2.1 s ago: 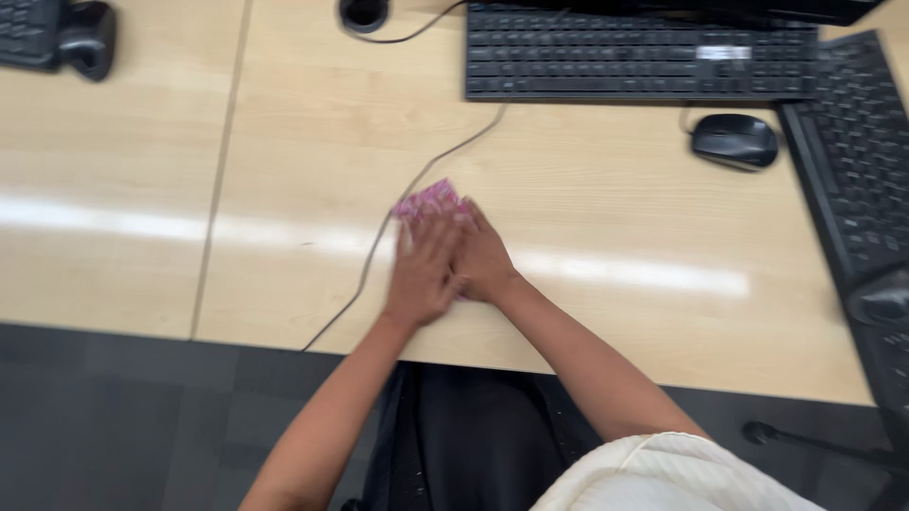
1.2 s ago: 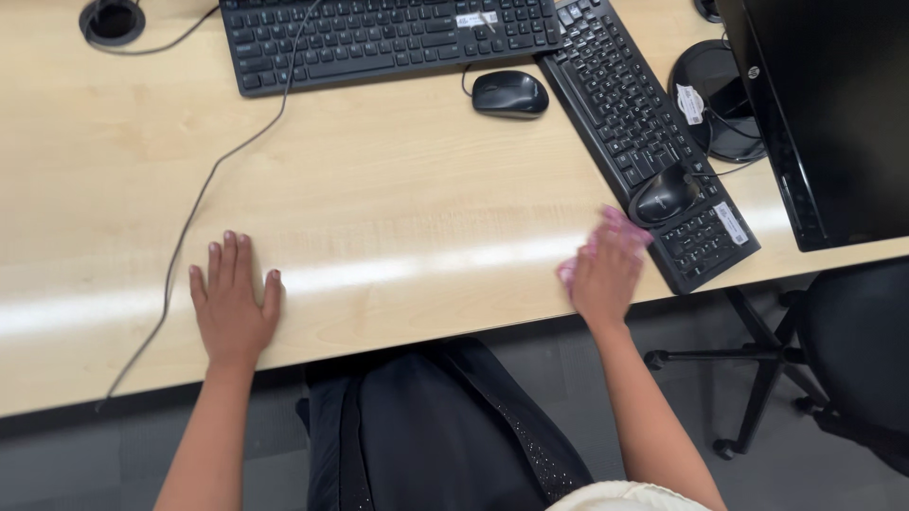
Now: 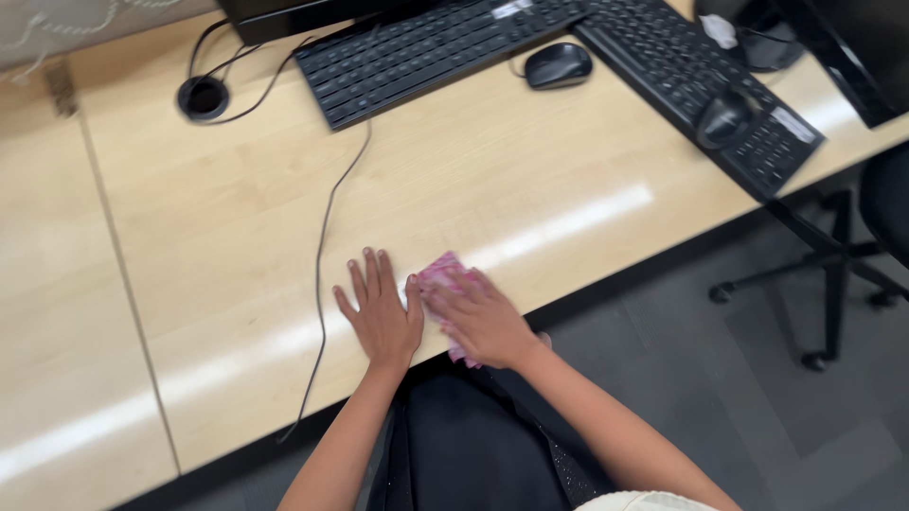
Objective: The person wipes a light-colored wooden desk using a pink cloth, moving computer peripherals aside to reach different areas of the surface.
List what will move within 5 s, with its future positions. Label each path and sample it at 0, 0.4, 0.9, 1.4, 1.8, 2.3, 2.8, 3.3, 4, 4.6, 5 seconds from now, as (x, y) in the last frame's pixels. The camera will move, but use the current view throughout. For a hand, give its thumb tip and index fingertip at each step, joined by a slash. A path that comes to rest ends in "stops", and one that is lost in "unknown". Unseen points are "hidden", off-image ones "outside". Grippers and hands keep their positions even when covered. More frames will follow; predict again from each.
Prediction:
pink patterned cloth: (450, 298) (638, 253) (498, 291) (641, 271) (724, 244) (724, 237) (711, 259) (713, 285) (632, 215) (563, 94) (507, 57)
black keyboard with white end label: (689, 80) (689, 80) (689, 80) (689, 80) (689, 80) (610, 128) (593, 140) (612, 135) (641, 109) (647, 91) (647, 91)
black mouse with gray logo: (723, 119) (723, 119) (723, 119) (723, 119) (723, 119) (645, 174) (626, 185) (634, 196) (662, 170) (671, 132) (671, 132)
left hand: (413, 279)/(378, 254) (426, 288)/(385, 255) (496, 277)/(464, 235) (440, 263)/(410, 225) (496, 220)/(470, 196) (562, 115)/(539, 146) (530, 140)/(522, 139) (553, 130)/(546, 125) (586, 104)/(580, 112) (534, 164)/(534, 133) (521, 180)/(516, 147)
right hand: (445, 324)/(429, 286) (607, 254)/(626, 222) (493, 329)/(483, 292) (661, 259)/(642, 247) (763, 226)/(742, 216) (771, 219)/(749, 208) (721, 233)/(721, 229) (723, 262)/(727, 257) (604, 236)/(629, 192) (542, 105)/(541, 75) (492, 61)/(487, 40)

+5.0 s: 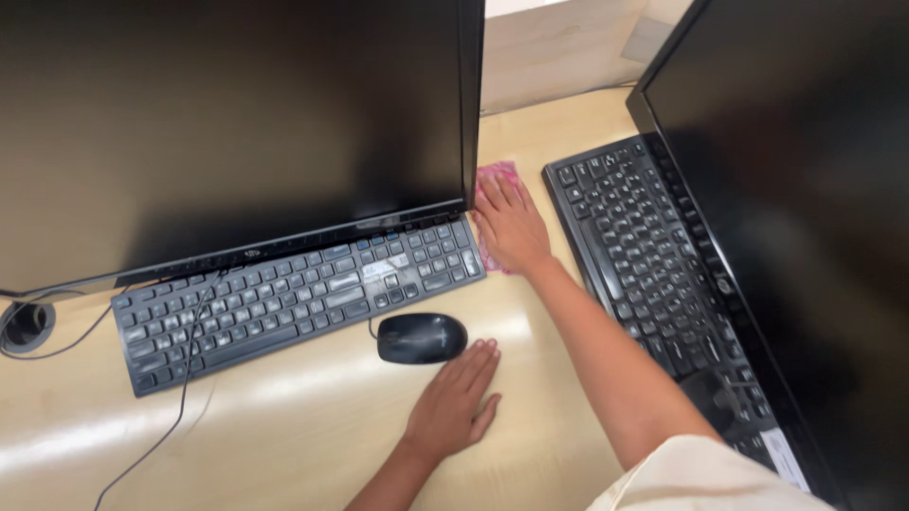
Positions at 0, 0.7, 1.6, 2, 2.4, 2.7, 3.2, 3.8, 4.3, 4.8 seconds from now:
pink patterned cloth: (500, 210) (525, 204) (603, 412) (541, 326) (566, 406) (592, 481) outside outside (515, 356) (509, 346)
left hand: (496, 397)/(494, 352) (496, 393)/(496, 348) (513, 402)/(510, 361) (505, 418)/(483, 370) (464, 422)/(441, 377) (452, 434)/(432, 388) (453, 482)/(415, 444) (459, 478)/(408, 445) (436, 496)/(420, 443) (444, 488)/(422, 434)
right hand: (482, 214)/(479, 186) (506, 203)/(528, 170) (561, 418)/(582, 372) (509, 344)/(509, 300) (530, 408)/(551, 363) (558, 480)/(583, 433) outside outside/(555, 484) (493, 365)/(490, 325) (481, 359)/(488, 315)

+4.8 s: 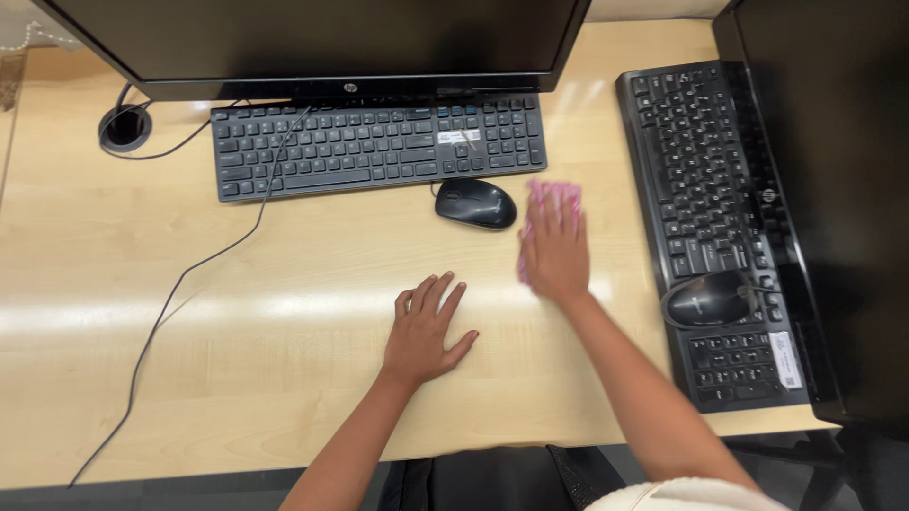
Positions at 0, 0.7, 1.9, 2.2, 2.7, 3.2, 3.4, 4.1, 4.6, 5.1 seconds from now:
pink patterned cloth: (551, 224) (554, 254) (561, 116) (580, 228) (428, 286) (410, 236) (362, 242) (466, 355) (522, 303) (361, 327)
left hand: (473, 334)/(459, 286) (589, 267)/(552, 214) (599, 120)/(572, 74) (616, 243)/(605, 187) (467, 294)/(444, 244) (449, 236)/(419, 193) (398, 236)/(362, 197) (518, 363)/(478, 309) (563, 304)/(533, 254) (398, 324)/(357, 287)
right hand: (522, 233)/(535, 193) (630, 319)/(631, 286) (623, 324)/(622, 293) (627, 321)/(627, 290) (631, 311)/(632, 285) (641, 312)/(640, 285) (644, 314)/(642, 286) (644, 310)/(645, 282) (641, 315)/(643, 284) (556, 269)/(566, 240)

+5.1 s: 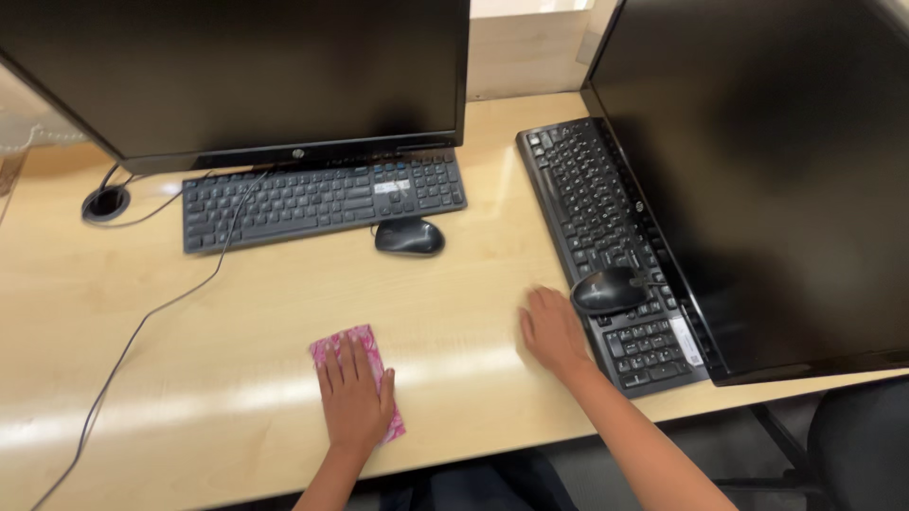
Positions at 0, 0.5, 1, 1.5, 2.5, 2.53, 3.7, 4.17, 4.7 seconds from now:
pink patterned cloth: (355, 380) (434, 350) (495, 243) (451, 366) (593, 392) (596, 393) (634, 334) (610, 286) (693, 280)
left hand: (389, 376)/(352, 344) (465, 364)/(456, 315) (519, 243)/(512, 212) (482, 368)/(464, 326) (539, 366)/(512, 340) (541, 377)/(518, 348) (593, 387)/(619, 352) (628, 311)/(613, 283) (698, 284)/(652, 254)
right hand: (522, 316)/(527, 291) (495, 304)/(500, 266) (525, 297)/(532, 262) (528, 313)/(526, 289) (608, 419)/(609, 392) (611, 418)/(613, 391) (627, 357)/(640, 334) (625, 323)/(623, 290) (693, 290)/(689, 257)

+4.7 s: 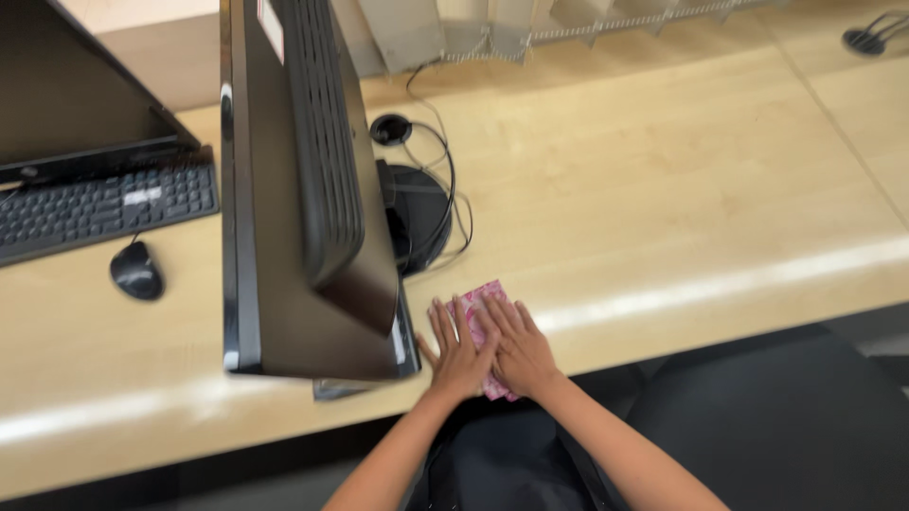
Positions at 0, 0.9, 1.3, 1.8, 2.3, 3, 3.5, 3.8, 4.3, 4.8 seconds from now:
pink patterned cloth: (486, 329) (516, 354) (571, 278) (518, 252) (493, 217) (439, 148) (470, 122) (525, 113) (521, 116) (479, 121)
left hand: (493, 332)/(453, 301) (492, 309)/(470, 287) (496, 297)/(473, 274) (520, 266)/(506, 236) (508, 239)/(483, 207) (493, 241)/(484, 216) (494, 242)/(483, 216) (492, 242)/(483, 216) (494, 238)/(483, 212) (505, 183)/(480, 165)
right hand: (478, 344)/(475, 305) (504, 376)/(486, 338) (555, 295)/(540, 258) (514, 269)/(498, 240) (495, 237)/(474, 209) (428, 159)/(419, 134) (455, 123)/(453, 99) (506, 103)/(508, 95) (505, 110)/(509, 90) (468, 126)/(453, 102)

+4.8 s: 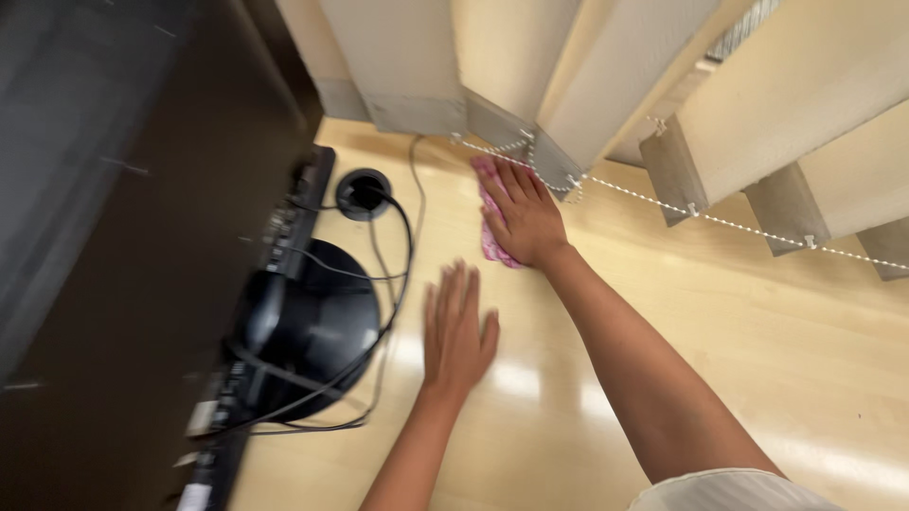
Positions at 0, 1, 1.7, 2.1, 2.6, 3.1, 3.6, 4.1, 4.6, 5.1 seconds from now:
pink patterned cloth: (506, 210) (677, 232) (812, 290) (855, 299) (621, 239) (566, 223) (676, 232) (592, 212) (418, 190) (472, 181)
left hand: (491, 315)/(470, 273) (495, 310)/(470, 269) (486, 308)/(460, 266) (490, 306)/(463, 264) (491, 307)/(466, 265) (492, 306)/(467, 264) (491, 309)/(465, 266) (504, 310)/(475, 267) (510, 312)/(473, 266) (504, 307)/(474, 263)
right hand: (488, 210)/(485, 169) (662, 225)/(673, 190) (799, 274)/(819, 244) (831, 280)/(869, 266) (597, 234)/(615, 199) (545, 225)/(546, 191) (661, 220)/(677, 190) (566, 207)/(585, 172) (400, 201)/(392, 169) (452, 179)/(455, 146)

